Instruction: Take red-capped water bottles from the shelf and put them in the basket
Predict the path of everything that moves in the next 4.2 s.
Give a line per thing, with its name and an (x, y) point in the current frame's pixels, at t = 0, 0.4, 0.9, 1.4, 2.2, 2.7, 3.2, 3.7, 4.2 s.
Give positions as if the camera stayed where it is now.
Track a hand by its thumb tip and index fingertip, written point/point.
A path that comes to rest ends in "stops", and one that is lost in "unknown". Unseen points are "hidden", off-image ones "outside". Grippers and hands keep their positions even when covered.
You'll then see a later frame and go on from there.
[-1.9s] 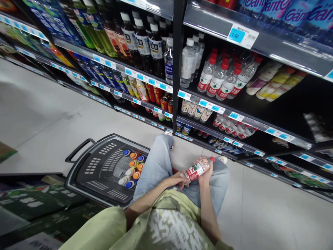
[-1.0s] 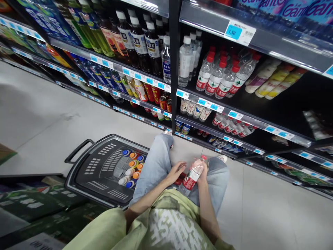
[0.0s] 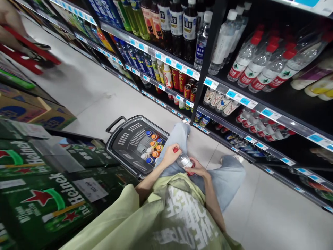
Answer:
red-capped water bottle: (185, 161) (171, 145) (147, 134) (138, 137) (147, 141) (146, 140) stops
left hand: (180, 150)/(178, 151) (163, 137)/(160, 139) (136, 132)/(134, 135) (133, 135)/(129, 137) (150, 142)/(148, 142) unknown
right hand: (185, 169)/(187, 160) (188, 163)/(191, 160) (187, 164)/(189, 163) (189, 167)/(189, 164) (188, 167)/(188, 161) (187, 166)/(187, 160) (186, 162)/(189, 158) (249, 152)/(253, 152) unknown

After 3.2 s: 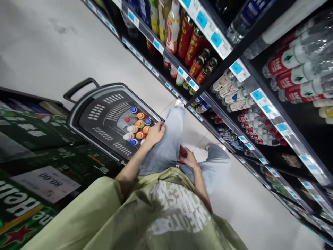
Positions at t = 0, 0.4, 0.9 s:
left hand: (166, 126)/(166, 123) (184, 125)/(180, 110) (185, 121)/(181, 111)
right hand: (179, 155)/(181, 150) (246, 159)/(248, 158) unknown

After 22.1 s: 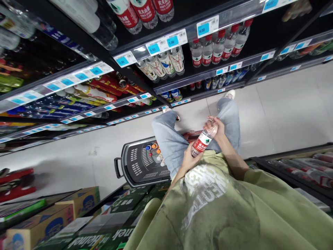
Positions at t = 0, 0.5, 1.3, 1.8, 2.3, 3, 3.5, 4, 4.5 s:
red-capped water bottle: (204, 140) (205, 138) (183, 151) (176, 154) (164, 164) (136, 170) (148, 168) (152, 163) (155, 158)
left hand: (202, 153)/(197, 142) (203, 151)/(198, 140) (193, 153)/(182, 145) (171, 156)/(170, 148) (149, 158)/(152, 161) (129, 170)/(130, 173) (145, 167)/(144, 169) unknown
right hand: (212, 117)/(210, 118) (211, 119)/(210, 121) (187, 165)/(178, 144) (182, 163)/(177, 152) (175, 171)/(166, 159) (171, 169)/(165, 170) (171, 169)/(167, 170) (171, 168)/(168, 168) (170, 166)/(170, 167)

